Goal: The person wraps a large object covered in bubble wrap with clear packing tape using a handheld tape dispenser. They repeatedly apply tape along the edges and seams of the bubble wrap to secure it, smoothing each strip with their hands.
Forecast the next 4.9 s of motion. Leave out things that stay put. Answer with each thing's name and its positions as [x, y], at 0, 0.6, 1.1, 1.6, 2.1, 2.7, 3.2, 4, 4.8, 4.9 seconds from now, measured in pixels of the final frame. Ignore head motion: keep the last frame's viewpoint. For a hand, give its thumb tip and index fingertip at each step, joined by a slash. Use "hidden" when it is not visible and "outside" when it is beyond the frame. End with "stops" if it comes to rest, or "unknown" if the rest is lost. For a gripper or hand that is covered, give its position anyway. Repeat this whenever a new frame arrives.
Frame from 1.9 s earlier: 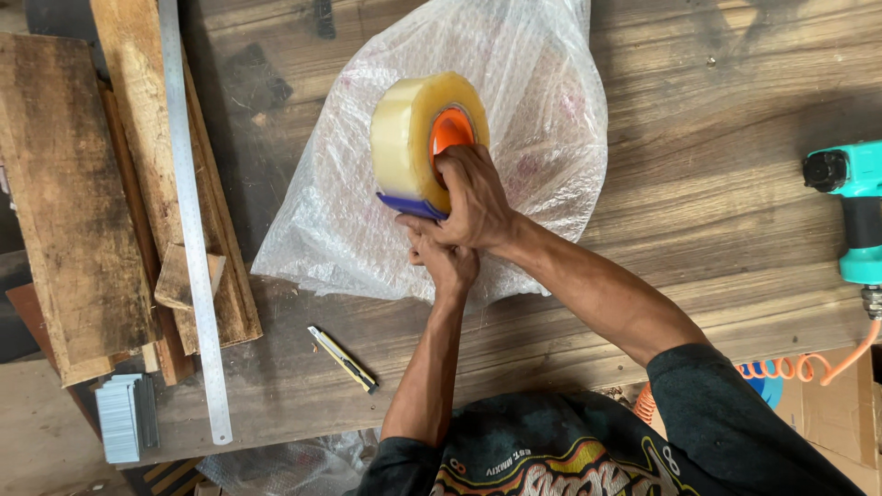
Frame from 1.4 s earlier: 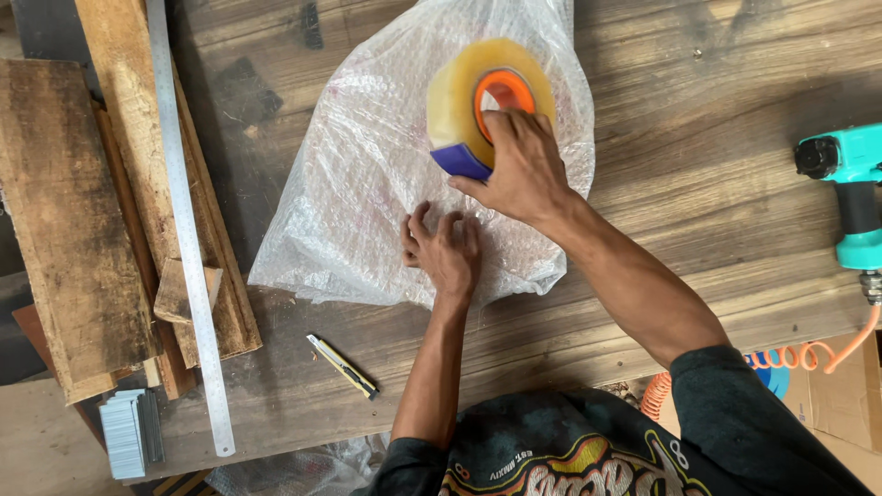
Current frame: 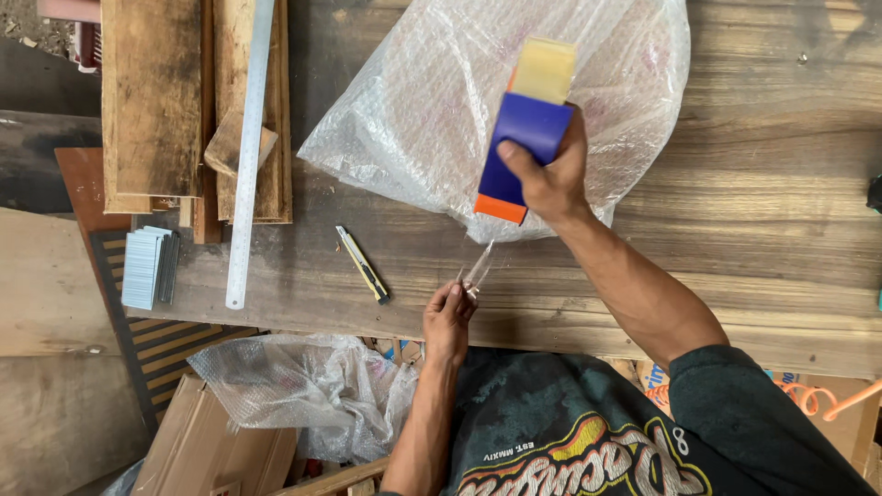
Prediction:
blue and orange tape dispenser with clear tape roll: [528, 130] [487, 124] [514, 100] [516, 105] [535, 27] [509, 21] [602, 77] [735, 166] [735, 135] [705, 155]
left hand: [458, 288]/[459, 283] [482, 235]/[465, 237] [472, 223]/[454, 214] [490, 191]/[469, 155] [499, 191]/[476, 156] [498, 148]/[497, 151] [512, 146]/[491, 103] [612, 270]/[597, 216] [593, 294]/[593, 287] [579, 281]/[579, 274]
right hand: [491, 141]/[524, 113] [463, 175]/[501, 128] [482, 126]/[519, 90] [485, 134]/[518, 100] [509, 39]/[542, 0] [456, 76]/[513, 49] [540, 126]/[580, 76] [719, 187]/[754, 172] [701, 175]/[738, 132] [666, 215]/[705, 151]

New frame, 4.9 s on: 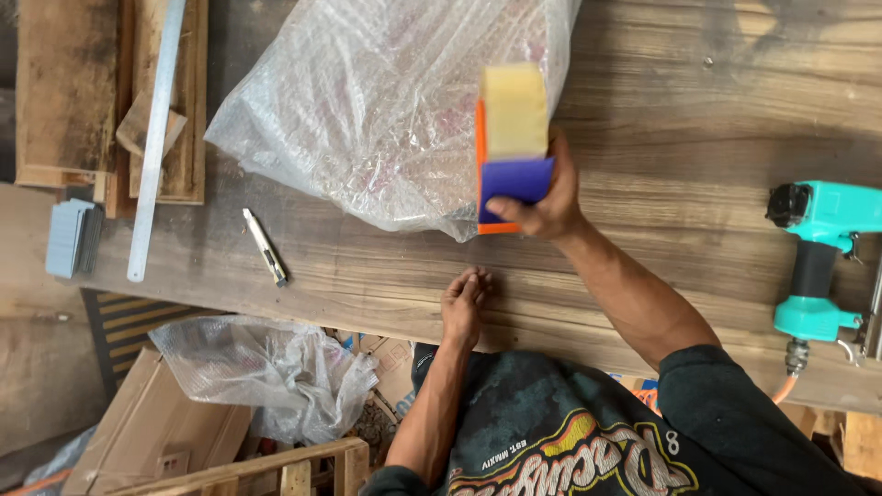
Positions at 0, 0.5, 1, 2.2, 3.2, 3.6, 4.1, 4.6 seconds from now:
blue and orange tape dispenser with clear tape roll: [514, 149] [502, 172] [473, 81] [476, 42] [494, 127] [442, 156] [395, 141] [395, 124]
left hand: [474, 276]/[478, 269] [466, 230]/[465, 223] [473, 227]/[477, 224] [468, 178]/[463, 172] [486, 240]/[474, 198] [461, 253]/[455, 243] [455, 247]/[449, 244] [447, 217]/[397, 181]
right hand: [479, 208]/[515, 146] [495, 259]/[525, 192] [450, 147]/[482, 85] [427, 112]/[467, 73] [472, 122]/[498, 111] [415, 140]/[441, 133] [386, 184]/[408, 132] [384, 173]/[408, 119]

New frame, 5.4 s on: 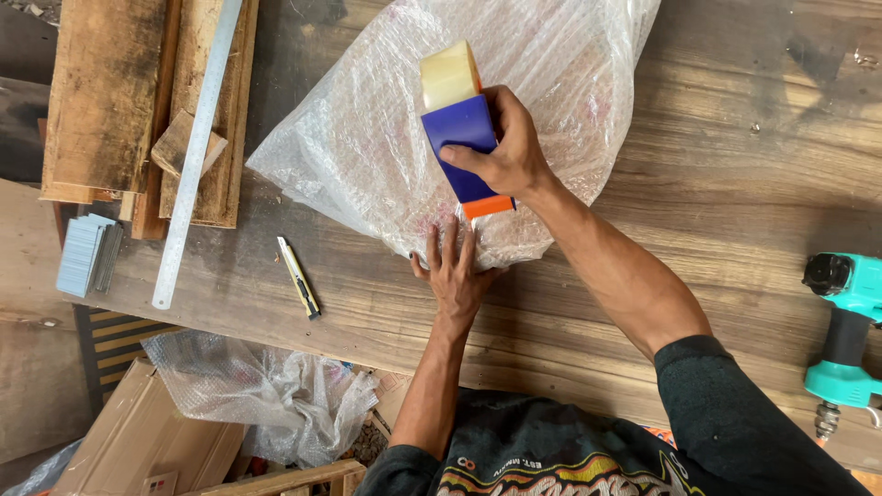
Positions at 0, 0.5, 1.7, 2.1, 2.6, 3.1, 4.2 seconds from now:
blue and orange tape dispenser with clear tape roll: [462, 128] [440, 156] [632, 255] [626, 265] stops
large round bubble-wrapped package: [469, 118] [469, 118] [469, 118] [483, 128] [499, 122] [505, 124] [512, 122]
left hand: [511, 262]/[471, 228] [466, 242]/[463, 240] [507, 214]/[450, 182] [527, 223]/[467, 194] [573, 230]/[541, 195] [605, 239]/[565, 197] [576, 228]/[554, 188]
right hand: [446, 155]/[466, 107] [403, 220]/[441, 182] [588, 274]/[628, 250] [550, 294]/[578, 261] [568, 236]/[619, 191] [589, 213]/[648, 177] [584, 207]/[621, 171]

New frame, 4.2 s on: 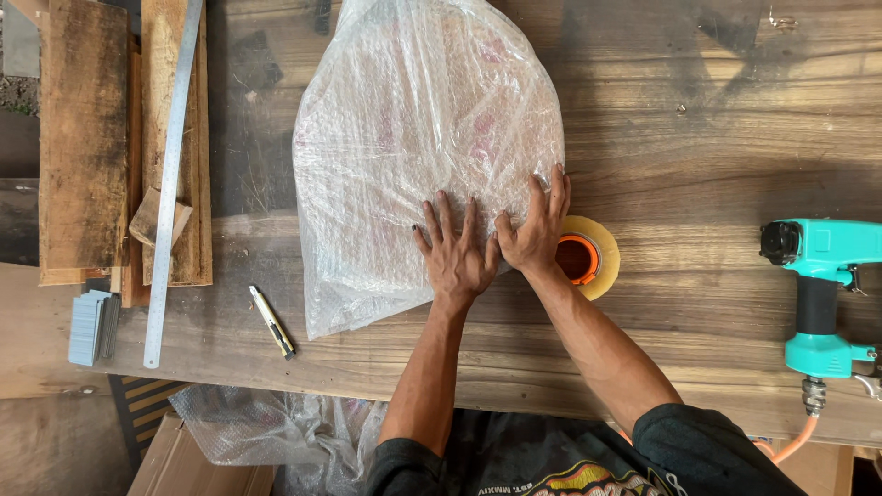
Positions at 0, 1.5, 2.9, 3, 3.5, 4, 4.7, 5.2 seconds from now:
large round bubble-wrapped package: [425, 146] [419, 161] [370, 170] stops
left hand: [494, 236]/[471, 201] [346, 300]/[340, 296] [373, 306]/[381, 304] [370, 304]/[375, 304] [367, 292]/[371, 302] [389, 278]/[394, 249] [379, 275]/[384, 260] [397, 259]/[387, 252]
right hand: [503, 215]/[528, 175] [404, 297]/[439, 245] [332, 343]/[379, 286] [335, 355]/[382, 286] [399, 310]/[390, 296] [393, 290]/[396, 286] [391, 255]/[392, 255] [481, 224]/[502, 213]

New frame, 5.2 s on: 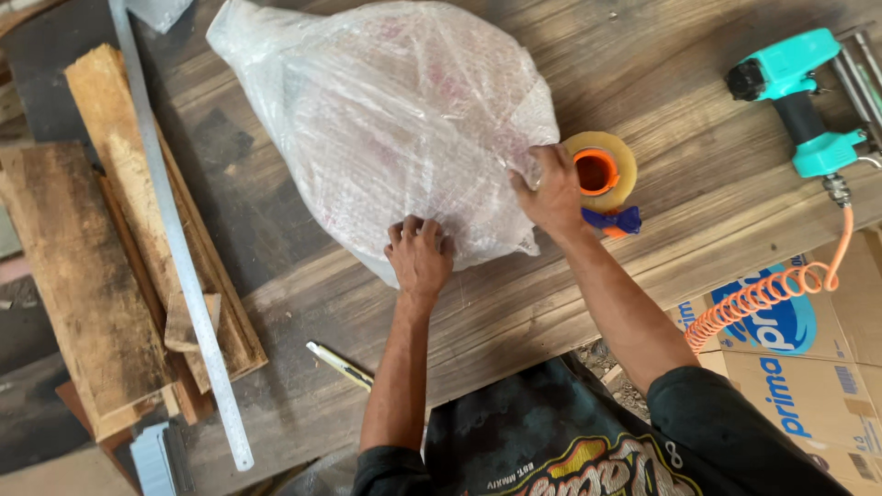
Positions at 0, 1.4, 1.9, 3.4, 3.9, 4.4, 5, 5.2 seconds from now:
blue and orange tape dispenser with clear tape roll: [599, 180] [456, 225] [440, 212] [457, 263] [458, 267] [444, 258] [420, 172] [409, 174]
left hand: [448, 242]/[438, 238] [436, 236]/[435, 232] [446, 253]/[431, 246] [441, 304]/[432, 268] [443, 304]/[435, 265] [457, 307]/[437, 265] [473, 309]/[436, 268] [462, 279]/[438, 269]
right hand: [511, 173]/[527, 152] [443, 279]/[467, 228] [417, 221]/[442, 196] [450, 303]/[452, 284] [444, 306]/[449, 281] [424, 277]/[434, 258] [392, 178]/[405, 167] [385, 193]/[398, 174]

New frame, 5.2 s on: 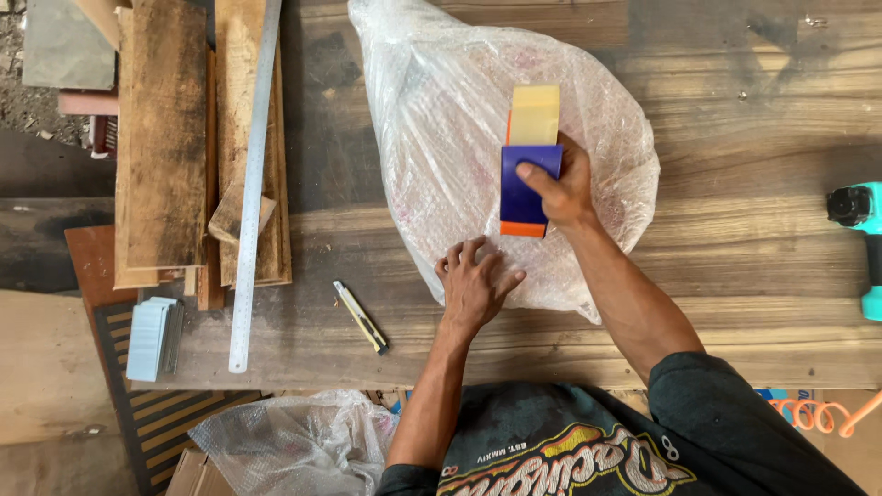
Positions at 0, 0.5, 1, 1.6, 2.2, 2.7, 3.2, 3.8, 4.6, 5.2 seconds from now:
blue and orange tape dispenser with clear tape roll: [531, 158] [518, 158] [558, 155] [563, 174] [574, 220] [529, 265] [515, 226] [540, 254] [535, 229] [534, 215]
left hand: [523, 279]/[499, 261] [511, 249]/[507, 256] [513, 249]/[511, 247] [520, 227]/[493, 206] [518, 308]/[534, 257] [486, 321]/[491, 322] [434, 361]/[439, 365] [454, 318]/[463, 316] [465, 303]/[467, 307] [468, 320]/[458, 324]
right hand: [512, 165]/[528, 153] [487, 207]/[525, 176] [512, 200]/[540, 177] [520, 214]/[542, 186] [589, 197]/[596, 203] [536, 227]/[539, 240] [512, 219]/[526, 202] [518, 275]/[554, 243] [520, 237]/[550, 221] [520, 211]/[546, 208]

